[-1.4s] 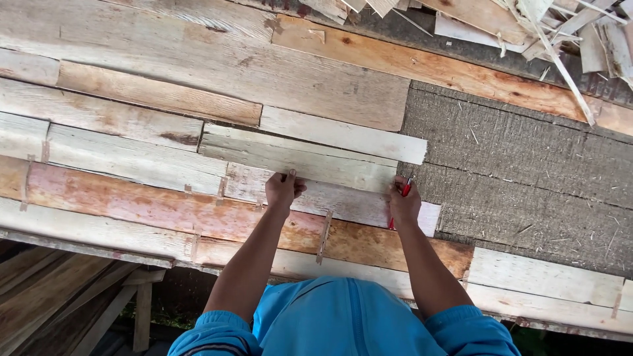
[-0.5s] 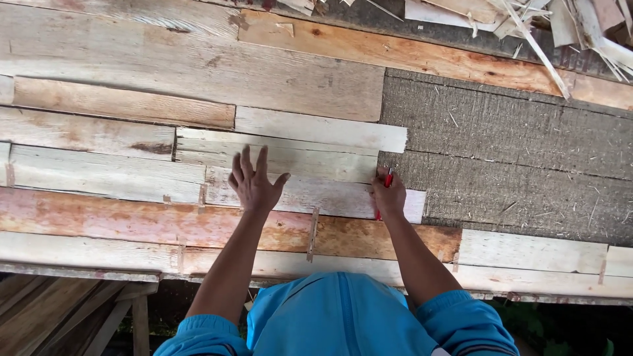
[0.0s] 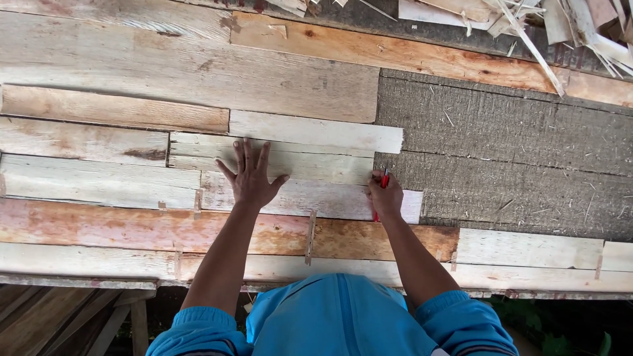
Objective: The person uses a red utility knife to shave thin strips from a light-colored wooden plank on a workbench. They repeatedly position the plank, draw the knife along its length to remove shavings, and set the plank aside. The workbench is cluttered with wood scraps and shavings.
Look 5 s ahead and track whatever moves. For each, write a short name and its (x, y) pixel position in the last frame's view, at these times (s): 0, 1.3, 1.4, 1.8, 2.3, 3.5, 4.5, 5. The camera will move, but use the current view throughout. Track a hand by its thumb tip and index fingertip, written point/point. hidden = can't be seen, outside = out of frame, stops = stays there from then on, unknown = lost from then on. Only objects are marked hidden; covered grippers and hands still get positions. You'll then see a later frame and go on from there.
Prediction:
red utility knife: (384, 182) (382, 180) (383, 179) (384, 180) (384, 180) (369, 189) (320, 163) (276, 167)
pale greenish-white wooden plank: (271, 159) (271, 157) (270, 157) (270, 157) (270, 156) (272, 158) (259, 153) (256, 150)
left hand: (286, 177)/(267, 142) (285, 175)/(271, 139) (284, 175)/(270, 139) (285, 174)/(270, 138) (284, 174)/(269, 137) (262, 222)/(242, 198) (237, 166)/(216, 141) (235, 162)/(221, 139)
right hand: (367, 180)/(371, 174) (365, 180)/(371, 174) (364, 180)/(370, 174) (365, 178)/(371, 172) (364, 178)/(371, 170) (358, 183)/(360, 176) (308, 158)/(313, 164) (276, 170)/(279, 166)

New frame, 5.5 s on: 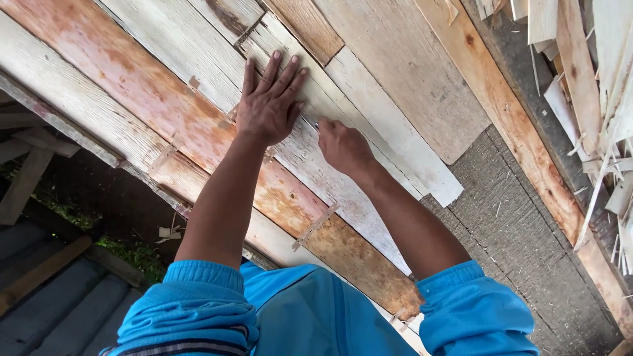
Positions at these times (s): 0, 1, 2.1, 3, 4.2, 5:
red utility knife: (320, 129) (319, 128) (346, 154) (365, 177) (355, 155) (389, 258)
pale greenish-white wooden plank: (326, 107) (325, 108) (333, 112) (338, 117) (341, 121) (340, 122)
long thin wood shaving: hidden hidden hidden hidden (335, 136) (366, 250)
right hand: (320, 134)/(322, 123) (324, 137)/(328, 133) (347, 164)/(350, 155) (373, 185)/(371, 181) (348, 159)/(356, 162) (398, 243)/(398, 249)

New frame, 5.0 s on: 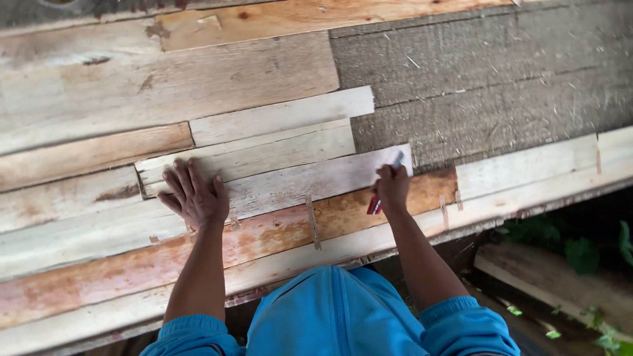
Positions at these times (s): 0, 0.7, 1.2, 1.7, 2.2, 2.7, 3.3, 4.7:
red utility knife: (386, 183) (358, 157) (350, 146) (351, 147) (352, 148) (349, 143) (344, 141) (323, 155)
long thin wood shaving: (360, 199) (447, 226) stops
left hand: (218, 177)/(189, 160) (231, 169)/(212, 141) (238, 170)/(219, 140) (240, 171)/(220, 140) (247, 177)/(221, 141) (253, 170)/(233, 145) (285, 153)/(245, 137) (291, 150)/(249, 134)
right hand: (379, 169)/(385, 171) (347, 152)/(362, 134) (335, 151)/(350, 130) (336, 151)/(351, 129) (336, 153)/(351, 130) (334, 152)/(349, 129) (343, 147)/(342, 139) (340, 152)/(318, 152)

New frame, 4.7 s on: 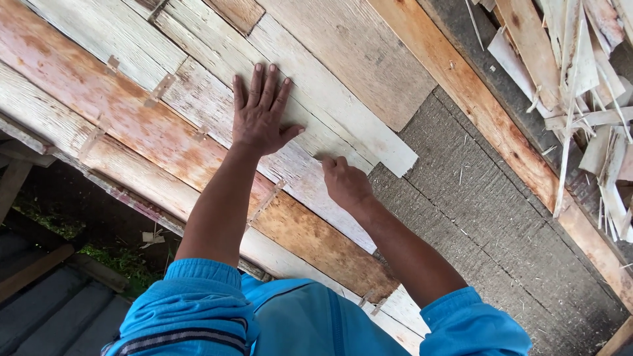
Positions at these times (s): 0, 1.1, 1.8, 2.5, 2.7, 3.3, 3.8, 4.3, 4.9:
red utility knife: (322, 162) (331, 170) (352, 187) (383, 218) (355, 195) (321, 163) stops
right hand: (336, 174)/(321, 156) (338, 182)/(341, 177) (356, 195)/(356, 188) (381, 219)/(385, 212) (344, 197)/(356, 187) (320, 168)/(327, 163) (320, 163)/(328, 156) (324, 170)/(327, 165) (335, 176)/(332, 169)

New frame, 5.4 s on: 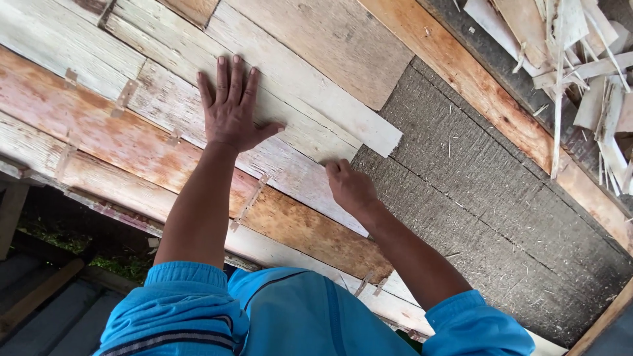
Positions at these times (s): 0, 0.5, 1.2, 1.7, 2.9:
red utility knife: (326, 166) (395, 211) (370, 181) (348, 175) (349, 176)
right hand: (335, 176)/(333, 170) (375, 208)/(383, 204) (362, 178)/(370, 177) (337, 164)/(341, 171) (339, 166)/(340, 171)

